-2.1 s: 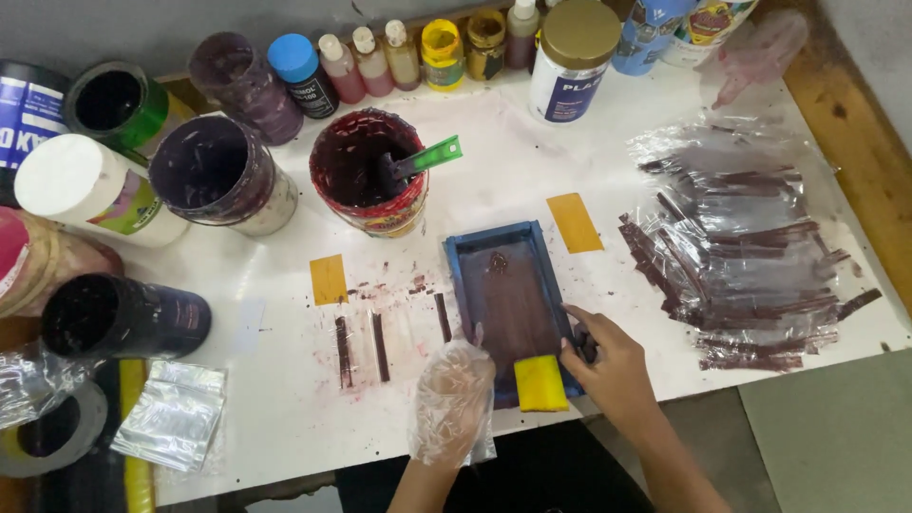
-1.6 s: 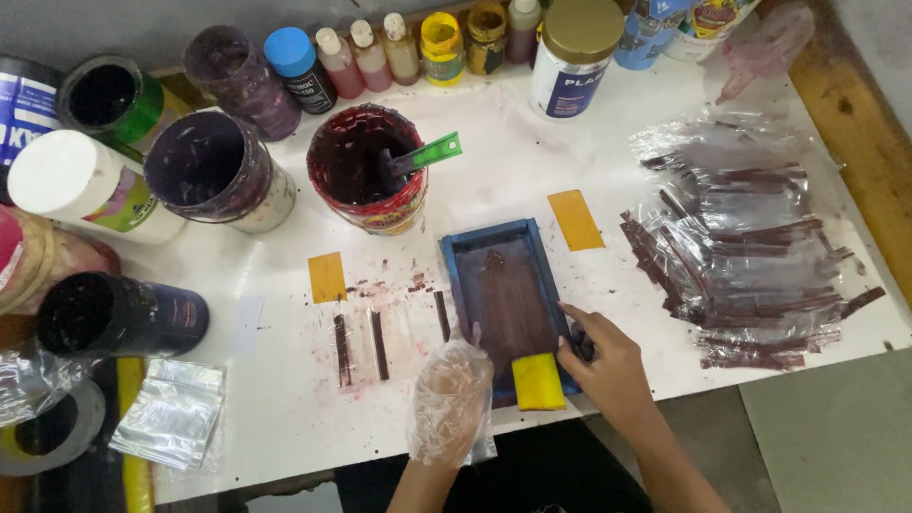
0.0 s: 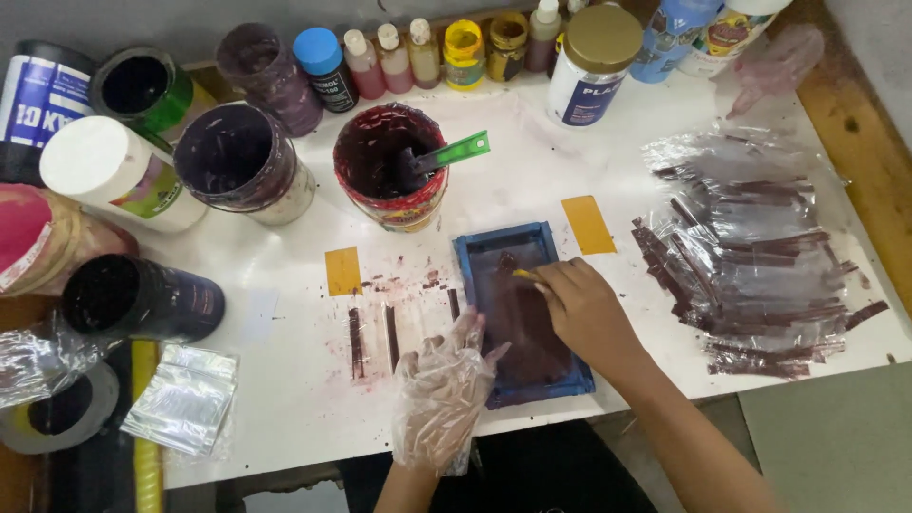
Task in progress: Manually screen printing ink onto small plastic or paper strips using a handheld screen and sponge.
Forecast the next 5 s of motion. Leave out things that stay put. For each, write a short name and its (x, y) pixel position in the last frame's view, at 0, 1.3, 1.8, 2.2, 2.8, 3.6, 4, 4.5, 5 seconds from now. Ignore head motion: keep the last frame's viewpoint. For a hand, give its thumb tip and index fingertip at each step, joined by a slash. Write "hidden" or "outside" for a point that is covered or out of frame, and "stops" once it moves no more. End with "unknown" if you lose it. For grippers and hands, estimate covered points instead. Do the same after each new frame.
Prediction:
yellow sponge squeegee: (529, 275) (522, 306) (534, 359) (527, 310) (521, 293) (509, 279) (528, 358) (510, 287) (523, 328)
left hand: (486, 367)/(458, 322) (533, 381)/(478, 316) (523, 394)/(477, 317) (526, 384)/(475, 317) (529, 383)/(473, 317) (529, 386)/(476, 316) (522, 390)/(474, 317) (527, 386)/(474, 317) (514, 405)/(477, 318)
right hand: (544, 291)/(534, 274) (545, 319)/(523, 308) (556, 359)/(537, 352) (552, 334)/(530, 310) (545, 307)/(526, 291) (531, 293)/(514, 281) (564, 364)/(527, 345) (540, 295)/(514, 283) (543, 331)/(527, 325)

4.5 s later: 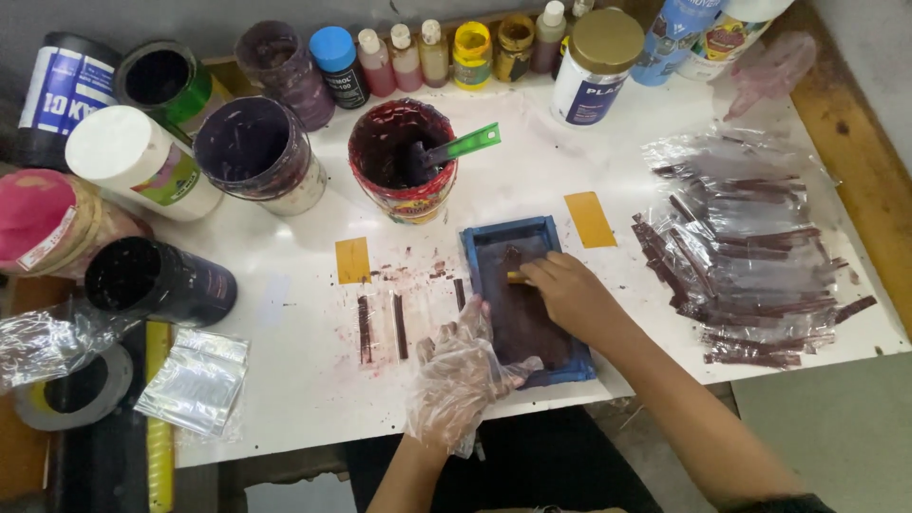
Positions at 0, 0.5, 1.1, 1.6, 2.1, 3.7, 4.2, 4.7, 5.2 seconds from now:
blue screen printing frame: (526, 301) (528, 300) (525, 304) (528, 307) (526, 312) (643, 278) (543, 308) (526, 306) (548, 297)
yellow sponge squeegee: (519, 276) (531, 316) (539, 357) (522, 284) (545, 340) (567, 372) stops
left hand: (536, 367)/(484, 303) (523, 387)/(488, 304) (525, 383)/(487, 305) (542, 369)/(486, 307) (539, 373)/(484, 308) (477, 403)/(450, 348) (550, 389)/(495, 341) (541, 378)/(488, 336) (526, 384)/(480, 330)
right hand: (548, 283)/(523, 272) (551, 318)/(536, 312) (581, 366)/(543, 348) (552, 289)/(525, 282) (575, 355)/(554, 333) (698, 334)/(717, 306) (589, 345)/(597, 315) (567, 344)/(579, 313) (593, 336)/(600, 308)

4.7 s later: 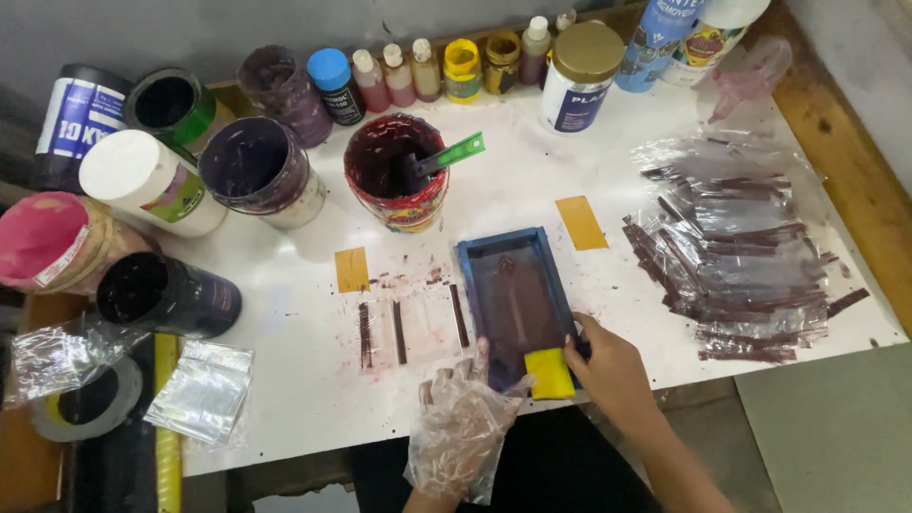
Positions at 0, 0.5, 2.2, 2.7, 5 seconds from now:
blue screen printing frame: (517, 309) (538, 299) (639, 280) (644, 282) (302, 383)
left hand: (532, 378)/(481, 339) (518, 385)/(472, 334) (517, 325)/(540, 314) (510, 335)/(537, 325) (303, 480)/(262, 405)
right hand: (558, 346)/(569, 315) (582, 336)/(590, 309) (690, 329)/(705, 305) (695, 333)/(707, 309) (562, 331)/(560, 321)

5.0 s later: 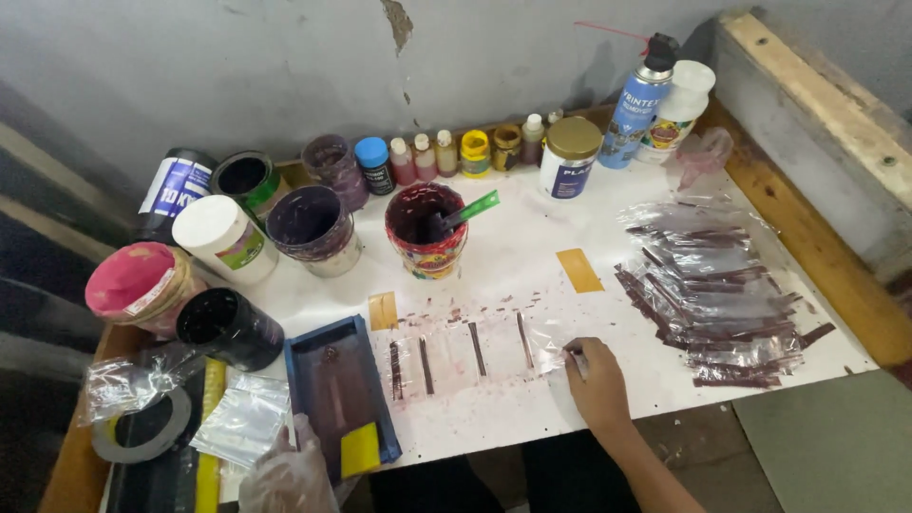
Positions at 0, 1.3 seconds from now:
blue screen printing frame: (341, 399) (343, 373)
clear plastic strip with dark stripes: (476, 352) (727, 250)
left hand: (335, 493)/(301, 422) (457, 372)/(453, 364)
right hand: (568, 356)/(566, 348) (826, 228)/(811, 224)

